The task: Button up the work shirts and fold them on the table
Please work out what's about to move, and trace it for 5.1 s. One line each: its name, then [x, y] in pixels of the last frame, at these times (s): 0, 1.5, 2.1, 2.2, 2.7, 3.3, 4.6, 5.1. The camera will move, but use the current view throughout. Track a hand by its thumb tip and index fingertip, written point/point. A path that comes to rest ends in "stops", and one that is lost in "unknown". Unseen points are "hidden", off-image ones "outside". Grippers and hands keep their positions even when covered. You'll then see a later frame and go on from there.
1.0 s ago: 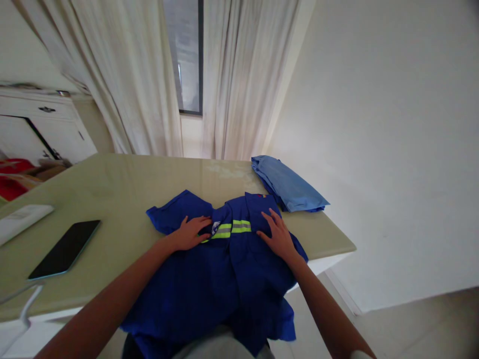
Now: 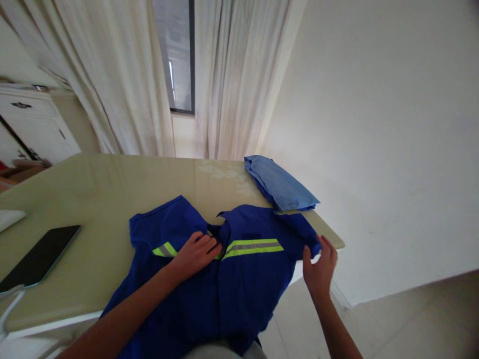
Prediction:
dark blue work shirt with reflective stripe: [216, 279] [208, 302] [204, 313] [204, 317] [206, 317] [201, 318] [204, 279] [203, 236]
left hand: [211, 249]/[221, 248] [177, 222]/[179, 218] [170, 231]/[175, 227] [176, 235]/[184, 229] [195, 240]/[201, 214] [190, 226]/[191, 197] [181, 192]/[183, 192] [152, 192]/[152, 189]
right hand: [305, 246]/[315, 235] [262, 259]/[256, 248] [261, 241]/[260, 234] [259, 240]/[258, 232] [253, 241]/[250, 216] [256, 245]/[251, 248] [236, 175]/[241, 178] [223, 193]/[225, 186]

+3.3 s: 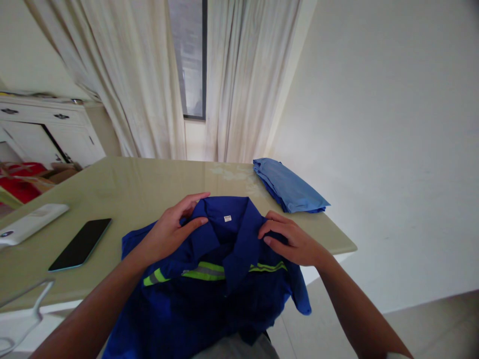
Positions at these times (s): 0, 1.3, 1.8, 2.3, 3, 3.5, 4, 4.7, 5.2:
dark blue work shirt with reflective stripe: [217, 297] [218, 269] [214, 234] [211, 231] [206, 221] [206, 218] [205, 217] [205, 217] [205, 224]
left hand: [206, 219]/[206, 195] [197, 191]/[198, 191] [169, 191]/[168, 188] unknown
right hand: [265, 239]/[261, 241] [246, 175]/[251, 179] [232, 194]/[235, 187] [231, 197]/[236, 191] [224, 188]/[229, 182] [230, 182]/[234, 182] [256, 186]/[254, 187] [237, 190]/[239, 182] [233, 211]/[237, 201]

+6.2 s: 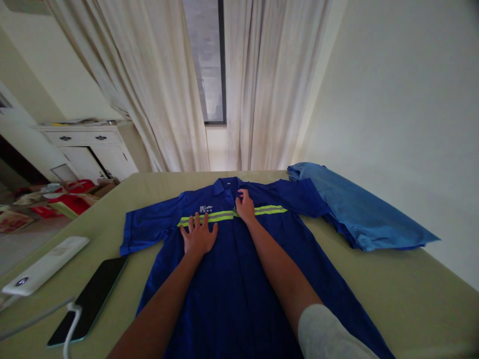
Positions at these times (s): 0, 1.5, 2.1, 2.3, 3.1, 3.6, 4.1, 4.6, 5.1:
dark blue work shirt with reflective stripe: [234, 257] [234, 255] [233, 250] [234, 248] [237, 261] [236, 259] [241, 252] [242, 273] [244, 264]
left hand: [216, 223]/[206, 213] [217, 220]/[208, 210] [217, 219]/[209, 209] [217, 219]/[208, 209] [216, 220]/[215, 215] [218, 276]/[208, 251] [216, 286]/[219, 261] [202, 316]/[201, 284] [238, 243]/[248, 244]
right hand: [240, 198]/[240, 190] [235, 211]/[234, 203] [240, 194]/[246, 180] [238, 192]/[239, 177] [260, 338]/[248, 287] [258, 330]/[251, 286] [266, 304]/[261, 270] [285, 327]/[279, 292] [244, 273]/[251, 257]

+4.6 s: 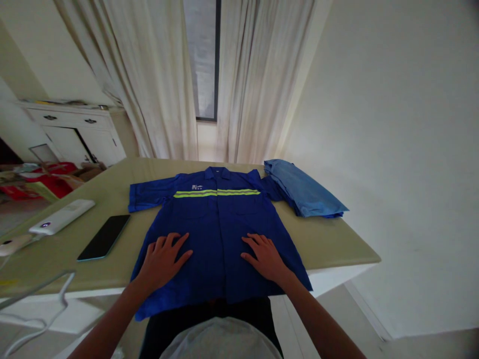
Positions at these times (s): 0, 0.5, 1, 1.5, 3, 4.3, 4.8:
left hand: [188, 249]/[188, 233] [218, 211]/[225, 213] [216, 204]/[219, 200] [220, 203]/[224, 200] stops
right hand: [243, 253]/[242, 237] [220, 227]/[226, 219] [229, 211]/[230, 200] [228, 206]/[227, 203] [228, 203]/[227, 202] stops

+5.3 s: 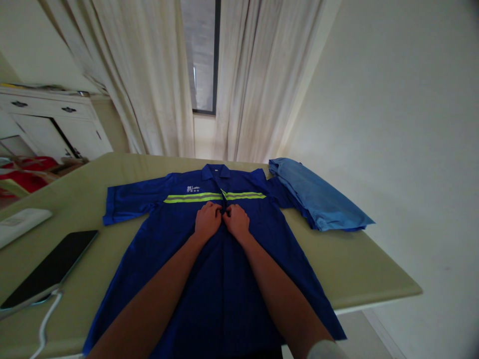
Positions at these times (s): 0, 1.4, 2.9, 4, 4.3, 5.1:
left hand: [217, 210]/[222, 208] [222, 209]/[222, 209] [220, 208]/[219, 200] [220, 218]/[221, 219] [219, 217]/[220, 218] [222, 219]/[227, 214]
right hand: [226, 213]/[226, 211] [227, 211]/[225, 210] [222, 222]/[225, 210] [221, 227]/[222, 223] [223, 225]/[222, 226] [230, 223]/[227, 218]

